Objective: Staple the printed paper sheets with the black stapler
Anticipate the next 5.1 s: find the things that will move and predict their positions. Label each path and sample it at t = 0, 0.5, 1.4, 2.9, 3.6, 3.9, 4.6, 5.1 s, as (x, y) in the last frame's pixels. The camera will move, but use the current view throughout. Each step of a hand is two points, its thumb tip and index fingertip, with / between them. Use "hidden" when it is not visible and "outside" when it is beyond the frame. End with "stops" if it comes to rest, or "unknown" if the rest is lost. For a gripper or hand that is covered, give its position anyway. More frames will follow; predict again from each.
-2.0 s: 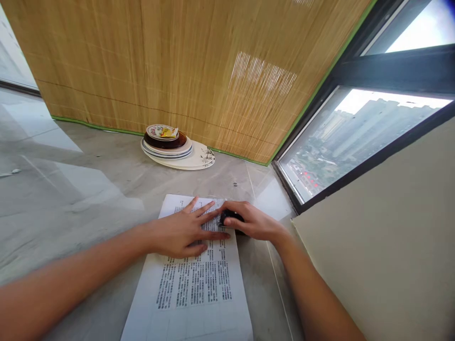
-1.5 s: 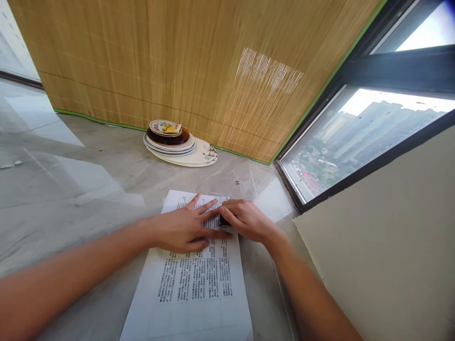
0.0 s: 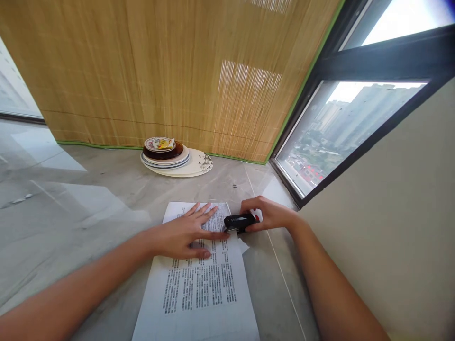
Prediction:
black stapler: (240, 223) (248, 209) (246, 206) stops
left hand: (208, 258)/(227, 238) (200, 220)/(210, 224) (200, 222)/(216, 221) (202, 228)/(218, 236) stops
right hand: (248, 231)/(247, 222) (252, 190)/(253, 204) (245, 212)/(251, 208) (244, 212)/(249, 208) stops

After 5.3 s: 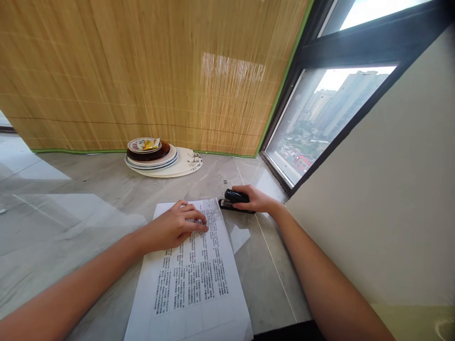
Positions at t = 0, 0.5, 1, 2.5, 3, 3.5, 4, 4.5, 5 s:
black stapler: (236, 201) (219, 198) (205, 239) (209, 221) (209, 221) (209, 221) (177, 237) (179, 233) (176, 229)
printed paper sheets: (190, 265) (190, 265) (190, 265) (190, 265) (124, 282) (188, 256) stops
left hand: (194, 227)/(211, 234) (174, 191)/(181, 182) (170, 187)/(173, 182) (153, 179)/(156, 175) (134, 171)/(138, 168) (176, 207)/(181, 210) (185, 213)/(194, 204) (182, 203)/(190, 199) (137, 194)/(147, 193)
right hand: (233, 207)/(235, 202) (212, 206)/(220, 201) (194, 250)/(203, 238) (197, 199)/(215, 182) (130, 213)/(141, 192) (190, 196)/(189, 194) (185, 249)/(173, 231) (198, 233)/(185, 229) (181, 245)/(170, 231)

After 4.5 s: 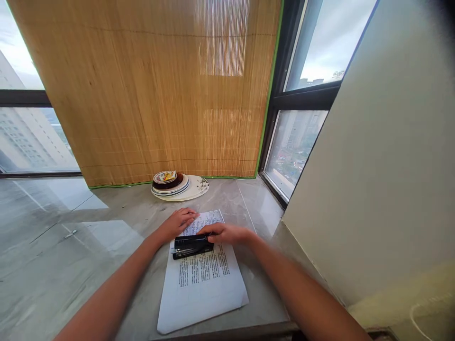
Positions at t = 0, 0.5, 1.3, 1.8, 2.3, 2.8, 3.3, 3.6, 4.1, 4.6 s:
black stapler: (193, 246) (190, 243) (191, 227) (196, 245) (186, 257) stops
left hand: (194, 221)/(200, 217) (163, 214)/(169, 213) (175, 222)/(182, 221) (170, 223)/(172, 218) (181, 230)/(180, 227) (183, 235)/(179, 222) (178, 230)/(177, 220) (156, 216)/(157, 216) (165, 217)/(169, 214) (169, 212)/(166, 208)
right hand: (206, 241)/(197, 240) (194, 253)/(186, 241) (198, 235)/(187, 236) (197, 254)/(192, 242) (188, 270)/(182, 255) (186, 255)/(173, 243) (191, 247)/(175, 237) (223, 212)/(215, 204) (231, 213)/(225, 209) (191, 269)/(183, 244)

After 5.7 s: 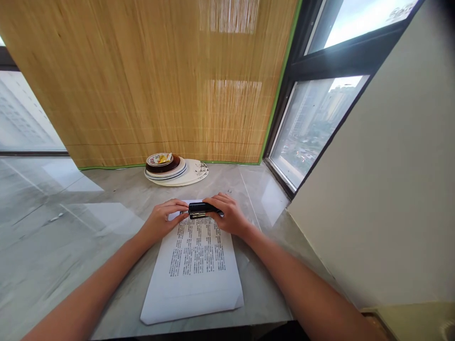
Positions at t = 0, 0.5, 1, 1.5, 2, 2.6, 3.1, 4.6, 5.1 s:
black stapler: (204, 209) (204, 210) (210, 209) (215, 199) (239, 207) (232, 215) (218, 217) (234, 210) (189, 231)
left hand: (188, 214)/(191, 212) (188, 214)/(191, 211) (184, 218)/(186, 218) (192, 214)/(189, 210) (197, 235)/(209, 225) (197, 244)/(218, 232) (198, 245)/(218, 233) (195, 241)/(216, 229) (175, 198)/(181, 202)
right hand: (206, 213)/(202, 204) (206, 213)/(202, 204) (210, 211)/(206, 203) (216, 202)/(213, 193) (240, 209)/(234, 201) (227, 220)/(219, 211) (217, 218)/(202, 213) (227, 215)/(223, 205) (189, 236)/(187, 228)

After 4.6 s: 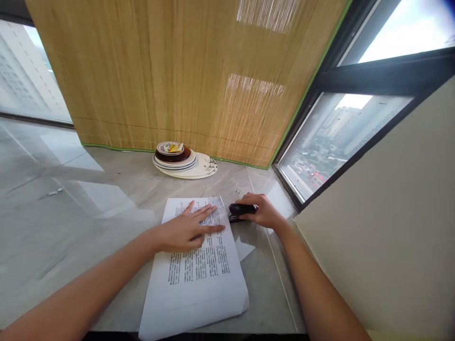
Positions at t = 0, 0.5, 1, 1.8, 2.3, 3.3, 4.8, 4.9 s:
black stapler: (242, 212) (196, 227) (228, 237) (228, 237) (228, 237) hidden (197, 241) (197, 242)
printed paper sheets: (196, 259) (196, 259) (196, 259) (161, 274) (217, 268) stops
left hand: (201, 238)/(225, 230) (185, 191)/(190, 196) (179, 186)/(185, 193) (146, 174)/(154, 180) (195, 220)/(199, 214) (180, 222)/(195, 219) (170, 221)/(179, 217) (170, 221)/(178, 215)
right hand: (237, 216)/(233, 205) (198, 233)/(196, 224) (237, 199)/(236, 198) (160, 223)/(150, 217) (211, 209)/(216, 213) unknown

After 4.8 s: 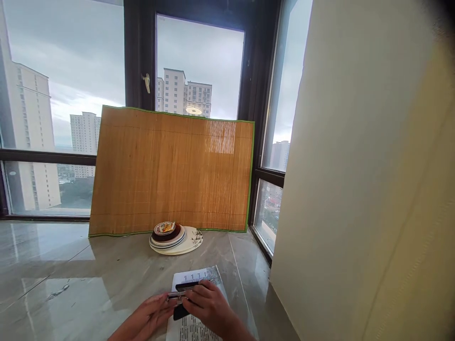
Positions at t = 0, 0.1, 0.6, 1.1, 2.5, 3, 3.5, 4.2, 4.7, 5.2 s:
black stapler: (185, 296) (185, 295) (198, 300) (204, 299) (204, 299) (204, 299) (204, 299) (205, 289) (208, 284) (210, 283)
left hand: (166, 296)/(172, 293) (166, 296)/(172, 290) (162, 292)/(168, 280) unknown
right hand: (188, 307)/(178, 307) (189, 306)/(178, 308) (199, 309)/(201, 286) (182, 312)/(170, 313) (234, 269)/(230, 265) (236, 272)/(231, 268) (237, 271)/(233, 264) (195, 312)/(190, 293) (196, 304)/(193, 288) (197, 303)/(194, 289)

